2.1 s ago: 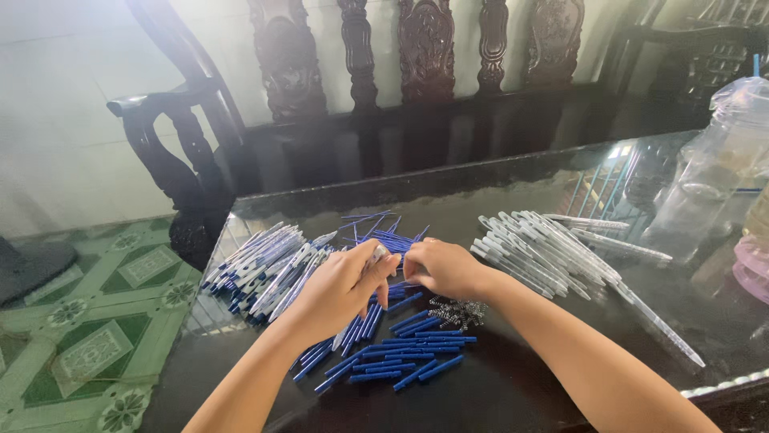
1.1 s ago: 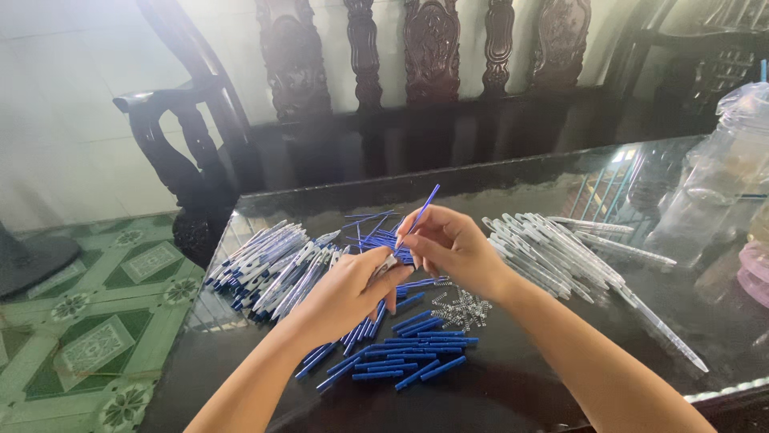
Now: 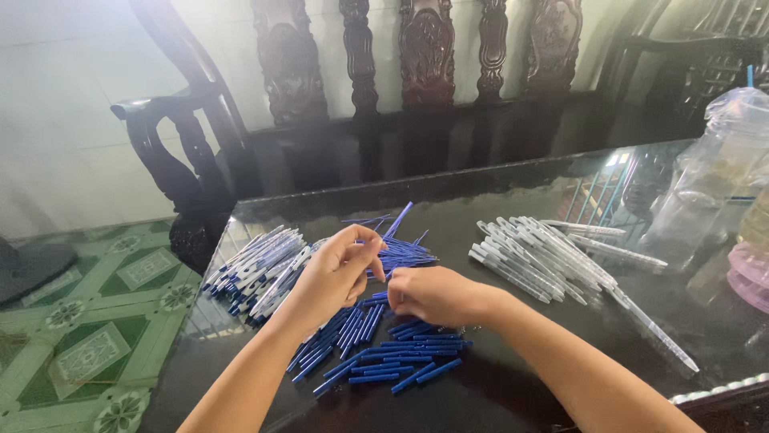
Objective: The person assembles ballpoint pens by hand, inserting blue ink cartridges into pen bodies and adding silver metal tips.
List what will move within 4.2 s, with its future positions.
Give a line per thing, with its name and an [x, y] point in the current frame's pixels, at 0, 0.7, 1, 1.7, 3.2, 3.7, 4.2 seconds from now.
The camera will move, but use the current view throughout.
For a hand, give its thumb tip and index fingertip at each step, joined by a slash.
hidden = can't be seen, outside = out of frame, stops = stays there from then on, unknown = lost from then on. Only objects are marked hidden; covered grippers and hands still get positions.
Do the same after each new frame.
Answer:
clear white pen barrel: [358, 250] [367, 261] [367, 261] [361, 262] [363, 259] [379, 273] [389, 266]
thin blue ink cartridge: [395, 225] [406, 236] [407, 235] [404, 233] hidden hidden hidden
left hand: [373, 242]/[381, 244] [381, 255]/[390, 257] [383, 252]/[390, 254] [379, 252]/[386, 252] [380, 264]/[381, 232] [381, 280]/[391, 234] [377, 272]/[395, 228]
right hand: [398, 310]/[403, 306] [440, 200]/[427, 199] [444, 195]/[431, 194] [447, 192]/[434, 193] [408, 248]/[404, 248] [393, 259]/[405, 287] [389, 253]/[406, 289]

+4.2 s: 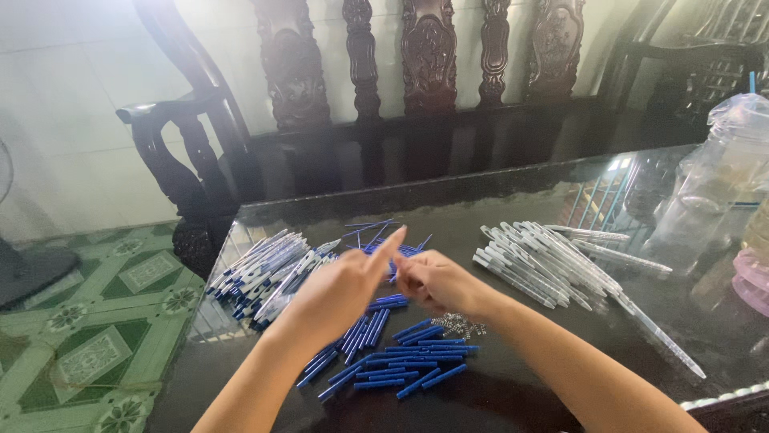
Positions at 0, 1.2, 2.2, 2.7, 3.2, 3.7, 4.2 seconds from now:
clear white pen barrel: hidden [465, 261] [353, 299] [364, 306] [374, 305] [366, 288] [373, 289]
left hand: [378, 275]/[397, 232] [339, 266]/[337, 248] [385, 256]/[379, 277] [397, 280]/[384, 301] [412, 294]/[391, 294] [393, 273]/[380, 286] [398, 275]/[381, 293]
right hand: [390, 256]/[407, 293] [477, 269]/[483, 269] [439, 282]/[436, 289] [444, 280]/[433, 284] [408, 266]/[408, 262] [404, 256]/[382, 230] [417, 288]/[419, 284]

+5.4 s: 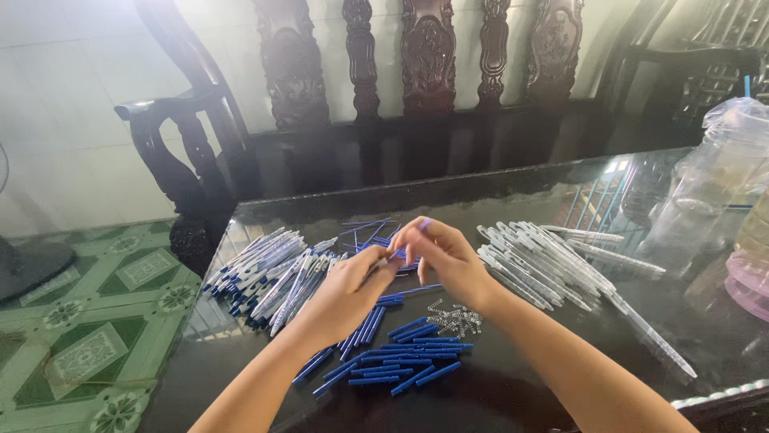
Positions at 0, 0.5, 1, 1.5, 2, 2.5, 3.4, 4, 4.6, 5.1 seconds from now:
clear white pen barrel: [370, 272] [340, 265] [351, 262] [356, 266] [358, 266] [358, 267] [365, 266] [392, 279] hidden hidden
thin blue ink cartridge: [410, 238] [357, 229] [375, 242] [386, 246] [391, 244] [387, 248] hidden hidden hidden hidden
short blue pen tube: hidden hidden hidden [429, 215] [422, 224] [413, 233] hidden hidden hidden hidden
left hand: [395, 269]/[395, 277] [359, 236]/[368, 231] [375, 254]/[382, 241] [378, 267]/[388, 250] [377, 266]/[390, 247] [378, 266]/[391, 246] [384, 269]/[383, 220] [427, 330]/[427, 245] [303, 267]/[313, 256] [329, 264]/[324, 246]
right hand: [404, 230]/[395, 242] [394, 305]/[390, 297] [397, 303]/[400, 299] [419, 226]/[415, 224] [405, 236]/[408, 228] [411, 228]/[401, 234] [403, 252]/[398, 250] [395, 267]/[408, 294] [439, 245]/[450, 250] [491, 265]/[495, 266]

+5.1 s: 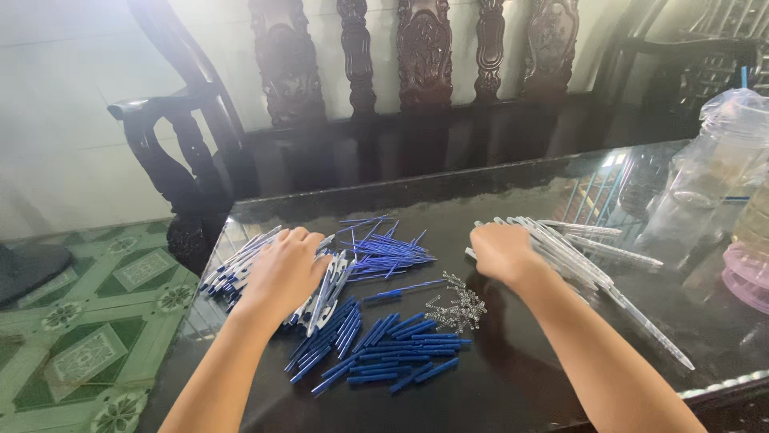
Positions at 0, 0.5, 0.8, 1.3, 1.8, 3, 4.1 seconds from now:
clear white pen barrel: hidden [457, 250] [382, 264] [366, 259] [378, 284] [361, 287] [377, 276]
thin blue ink cartridge: [415, 286] [415, 286] [415, 286] [415, 286] [415, 286] [415, 286] [424, 209]
left hand: [325, 263]/[320, 244] [344, 261]/[343, 249] [387, 272]/[376, 288] [381, 252]/[389, 270] [388, 286]/[387, 306] [387, 275]/[388, 288] [390, 282]/[390, 291]
right hand: [487, 260]/[491, 262] [468, 261]/[475, 259] [400, 281]/[391, 279] [435, 298]/[426, 293] [427, 300]/[427, 295] [396, 265]/[379, 241] [409, 224]/[406, 223]

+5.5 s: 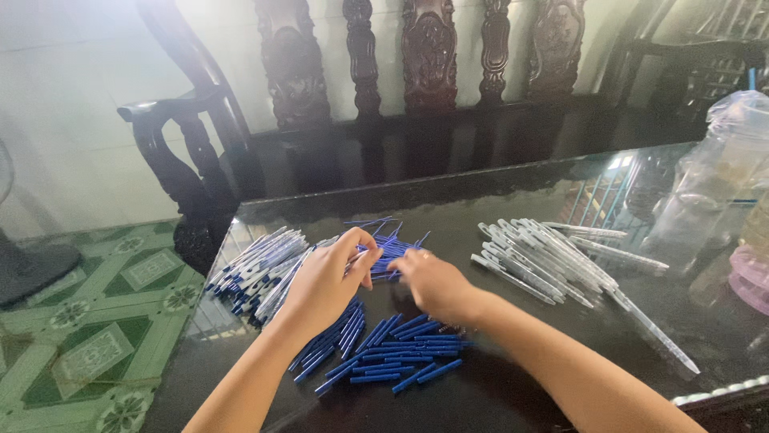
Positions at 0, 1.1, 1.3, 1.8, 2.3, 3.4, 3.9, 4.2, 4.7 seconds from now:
clear white pen barrel: [358, 259] [360, 259] [358, 256] [366, 257] [382, 271] hidden hidden hidden hidden
clear white pen barrel: hidden hidden hidden hidden hidden [468, 256] [398, 282] [373, 282] [376, 289]
left hand: [371, 255]/[375, 251] [379, 254]/[381, 249] [375, 253]/[377, 247] [377, 265]/[379, 236] [384, 283]/[399, 223] [310, 253]/[295, 246] [409, 274]/[404, 291] [388, 269]/[378, 286] [390, 279]/[382, 294]
right hand: [402, 279]/[398, 273] [422, 213]/[415, 212] [426, 204]/[403, 215] [409, 245]/[398, 248] [392, 265]/[403, 272] [481, 259]/[486, 265] [401, 257]/[398, 251] [444, 274]/[450, 261] [442, 268]/[438, 266]

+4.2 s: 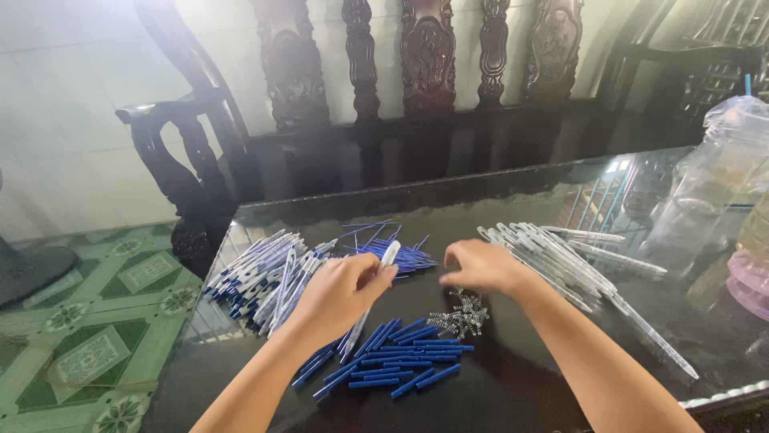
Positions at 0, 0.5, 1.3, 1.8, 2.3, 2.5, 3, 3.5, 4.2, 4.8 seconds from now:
clear white pen barrel: [374, 289] [376, 295] [382, 298] [384, 294] [375, 283] [370, 273] [372, 268] [380, 264] [380, 261] [364, 263]
thin blue ink cartridge: hidden hidden hidden hidden hidden hidden hidden [425, 226] [412, 233] [389, 242]
small metal spring: hidden [444, 280] [409, 238] [405, 237] hidden hidden hidden hidden hidden hidden
left hand: [388, 276]/[379, 292] [390, 285]/[382, 300] [398, 291]/[383, 302] [399, 286]/[388, 293] [389, 273]/[380, 276] [384, 266]/[377, 274] [384, 267]/[371, 275] [378, 274]/[379, 262] [385, 273]/[392, 260] [374, 267]/[387, 253]
right hand: [444, 280]/[449, 267] [441, 275]/[438, 272] [420, 237]/[411, 230] [414, 235]/[409, 229] [413, 238]/[395, 205] [408, 272]/[389, 269] [398, 260]/[391, 269] [464, 189]/[461, 183] [420, 220]/[416, 218] [404, 290]/[412, 279]

